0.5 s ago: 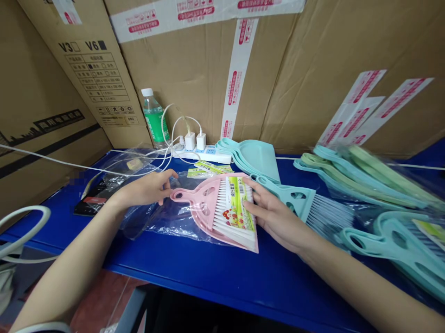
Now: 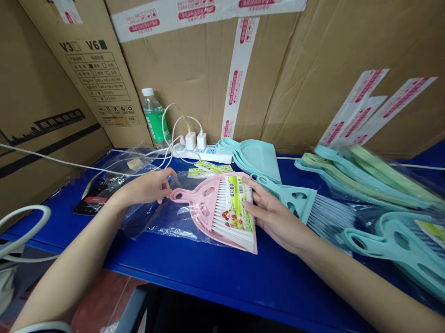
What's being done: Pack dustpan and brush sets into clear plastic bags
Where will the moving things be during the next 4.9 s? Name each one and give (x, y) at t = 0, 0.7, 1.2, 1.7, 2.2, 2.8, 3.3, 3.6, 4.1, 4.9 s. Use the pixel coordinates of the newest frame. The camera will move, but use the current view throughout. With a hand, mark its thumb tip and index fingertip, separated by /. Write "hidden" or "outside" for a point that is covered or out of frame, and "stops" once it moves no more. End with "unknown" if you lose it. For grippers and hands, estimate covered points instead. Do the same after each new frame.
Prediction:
pink dustpan and brush set with label card: (218, 207) (217, 205) (217, 206) (217, 206) (214, 210) (209, 208) (201, 204) (198, 203) (200, 202) (207, 203)
clear plastic bag: (186, 211) (186, 206) (188, 203) (188, 205) (189, 208) (191, 208) (193, 207) (194, 207) (197, 206) (202, 210)
left hand: (172, 190)/(177, 184) (174, 186)/(178, 175) (174, 188)/(181, 177) (176, 190)/(180, 180) (173, 187)/(178, 181) (169, 182)/(175, 178) (163, 180)/(168, 183) (159, 178)/(164, 183) (161, 181)/(169, 185) (165, 188)/(175, 195)
right hand: (237, 199)/(236, 175) (238, 199)/(237, 175) (239, 199)/(238, 174) (238, 199)/(237, 175) (235, 199)/(232, 178) (235, 202)/(230, 180) (233, 203)/(228, 182) (234, 205)/(228, 183) (237, 203)/(231, 181) (239, 217)/(216, 200)

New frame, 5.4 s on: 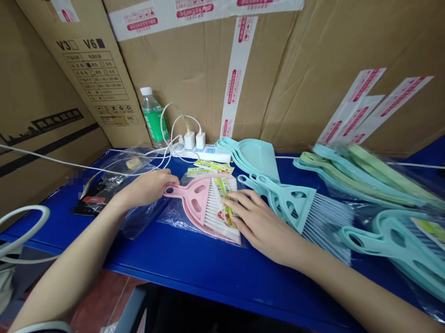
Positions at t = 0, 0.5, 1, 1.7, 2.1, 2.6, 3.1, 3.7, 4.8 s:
pink dustpan and brush set with label card: (207, 203) (207, 202) (207, 202) (207, 202) (207, 201) (207, 202) (197, 201) (198, 202) (198, 206)
clear plastic bag: (202, 209) (202, 209) (202, 208) (203, 208) (204, 209) (204, 210) (204, 210) (204, 213) (206, 222)
left hand: (165, 188)/(173, 194) (163, 188)/(174, 194) (162, 187)/(175, 192) (162, 187)/(176, 190) (170, 185)/(175, 190) (166, 189)/(178, 195) (157, 186)/(169, 191) (164, 176)/(166, 177) (174, 181)/(180, 179)
right hand: (232, 215)/(213, 203) (230, 215)/(215, 201) (230, 211)/(219, 201) (234, 207)/(223, 194) (240, 211)/(234, 196) (239, 211)/(234, 197) (239, 211)/(235, 198) (241, 212)/(239, 209) (243, 207)/(234, 192)

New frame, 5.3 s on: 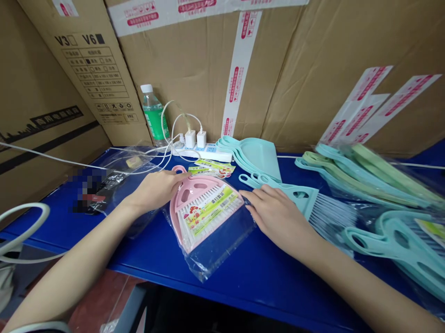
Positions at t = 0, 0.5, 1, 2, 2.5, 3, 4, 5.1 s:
left hand: (179, 182)/(188, 177) (180, 183)/(190, 173) (171, 189)/(183, 174) (182, 186)/(191, 177) (183, 187)/(196, 178) (188, 186)/(199, 179) (168, 199)/(190, 178) (178, 204)/(197, 187)
right hand: (249, 203)/(239, 200) (252, 201)/(242, 201) (255, 203)/(241, 201) (259, 220)/(231, 197) (255, 216)/(232, 196) (257, 221)/(234, 197) (255, 219)/(230, 193) (254, 220)/(235, 196)

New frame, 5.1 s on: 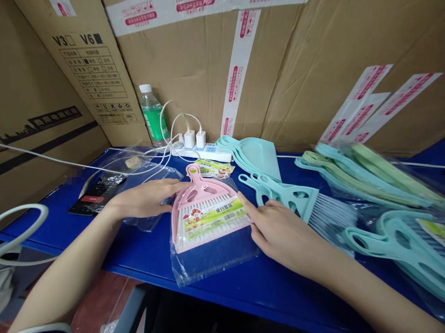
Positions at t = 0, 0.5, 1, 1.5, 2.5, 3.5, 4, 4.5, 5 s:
pink dustpan and brush set with label card: (207, 208) (209, 198) stops
clear plastic bag: (211, 229) (211, 218) (213, 214) stops
left hand: (177, 204)/(196, 187) (182, 187)/(196, 178) (195, 206)/(200, 199) (187, 226)/(191, 226) stops
right hand: (254, 220)/(234, 197) (252, 223)/(233, 199) (250, 219)/(230, 202) (244, 219)/(236, 220) (242, 217)/(242, 226) stops

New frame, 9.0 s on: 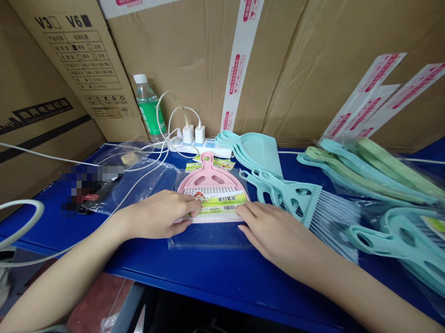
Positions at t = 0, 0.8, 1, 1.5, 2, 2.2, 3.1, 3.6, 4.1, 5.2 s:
right hand: (243, 222)/(240, 225) (242, 223)/(239, 223) (245, 220)/(240, 224) (251, 216)/(246, 227) (250, 216)/(245, 224) (248, 217)/(244, 223) (248, 217)/(244, 223) (247, 219)/(244, 223) stops

